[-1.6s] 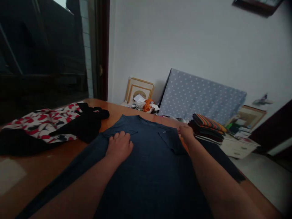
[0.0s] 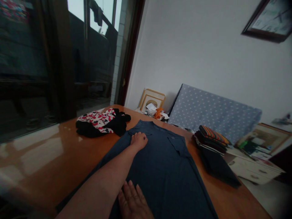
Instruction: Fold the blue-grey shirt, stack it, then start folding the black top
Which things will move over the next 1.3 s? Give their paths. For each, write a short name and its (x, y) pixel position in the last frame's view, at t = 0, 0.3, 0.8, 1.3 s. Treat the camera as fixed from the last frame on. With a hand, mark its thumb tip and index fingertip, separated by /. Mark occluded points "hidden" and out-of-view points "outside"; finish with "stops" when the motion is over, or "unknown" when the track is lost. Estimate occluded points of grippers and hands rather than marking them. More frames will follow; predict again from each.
blue-grey shirt: (153, 164) (154, 165) (154, 166) (147, 177)
left hand: (147, 139)/(146, 139) (145, 136)/(146, 138) (136, 131)/(136, 133) (96, 155)/(96, 158)
right hand: outside/(116, 191) outside/(115, 192) outside/(115, 195) outside/(129, 191)

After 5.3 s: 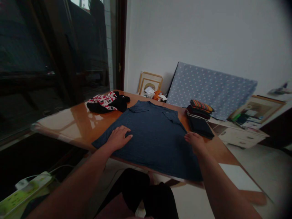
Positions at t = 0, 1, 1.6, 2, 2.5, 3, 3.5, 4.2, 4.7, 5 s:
blue-grey shirt: hidden (149, 131) (151, 128) (152, 127) (151, 130) (151, 127) (152, 137) (151, 140) (151, 143) (151, 143)
left hand: (132, 136)/(131, 132) (132, 134)/(130, 130) (137, 105)/(136, 106) (142, 101)/(142, 97) unknown

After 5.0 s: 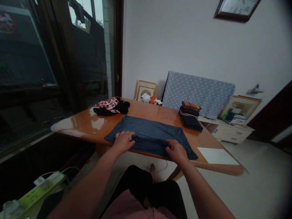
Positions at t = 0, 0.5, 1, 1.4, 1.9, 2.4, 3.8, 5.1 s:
left hand: (133, 142)/(135, 136) (131, 143)/(133, 141) (129, 145)/(133, 143) (130, 146)/(132, 144) (129, 136)/(128, 138) (114, 129)/(113, 132) (122, 116)/(122, 117) unknown
right hand: (168, 148)/(167, 142) (168, 150)/(166, 148) (168, 151)/(166, 145) (170, 154)/(168, 150) (170, 148)/(171, 152) (172, 146)/(171, 147) (175, 128)/(175, 128) (176, 129)/(175, 130)

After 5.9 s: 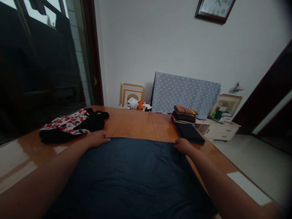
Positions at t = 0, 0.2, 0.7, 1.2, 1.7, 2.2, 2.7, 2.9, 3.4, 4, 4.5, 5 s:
blue-grey shirt: (139, 173) (138, 173) (141, 162) (141, 161) (141, 161) (141, 160) (141, 160) (141, 160) (136, 160) (138, 162) (136, 162) (135, 162)
left hand: (110, 139)/(105, 140) (110, 138)/(107, 138) (115, 131)/(113, 129) (118, 136)/(116, 136) (119, 137)/(117, 134) (120, 138)/(117, 134) (120, 138)/(117, 134) (120, 139)/(118, 135) (94, 131)/(96, 130) (93, 142)/(95, 141) (98, 129)/(100, 128) (99, 127)/(99, 131)
right hand: (177, 148)/(175, 146) (177, 147)/(176, 147) (177, 133)/(176, 131) (173, 138)/(175, 142) (175, 138)/(177, 138) (167, 139)/(170, 136) (165, 144)/(170, 139) (162, 146)/(167, 140) (163, 148)/(165, 142) stops

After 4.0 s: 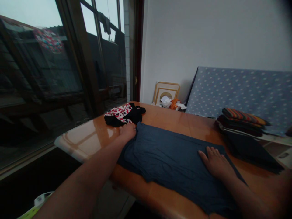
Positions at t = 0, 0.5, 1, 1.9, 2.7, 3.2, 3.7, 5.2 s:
blue-grey shirt: (171, 159) (170, 159) (169, 158) (171, 159) (176, 165) (176, 165) (175, 164) (173, 159)
left hand: (135, 130)/(135, 129) (139, 120)/(140, 120) (140, 118)/(139, 122) (142, 126)/(143, 126) (143, 143)/(143, 136) (142, 160)/(142, 147) (143, 162)/(141, 147) (145, 165)/(139, 150)
right hand: (202, 154)/(207, 149) (202, 154)/(207, 149) (202, 154)/(207, 149) (202, 154)/(207, 149) (221, 152)/(220, 150) (244, 206)/(242, 191) outside/(266, 216) outside/(235, 210)

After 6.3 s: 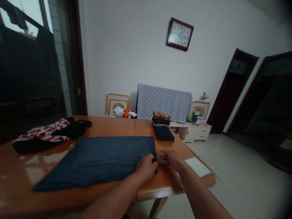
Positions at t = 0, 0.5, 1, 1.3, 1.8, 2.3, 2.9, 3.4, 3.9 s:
blue-grey shirt: (112, 158) (113, 158) (107, 158) (101, 161) (90, 167) (84, 169) (82, 169) (89, 163) (88, 164)
left hand: (156, 164)/(155, 165) (155, 163)/(153, 163) (129, 161)/(130, 156) (97, 165)/(100, 162) (60, 180)/(64, 176) (41, 185)/(45, 179) (41, 170)/(45, 178) (47, 180)/(47, 175) (41, 180)/(42, 178)

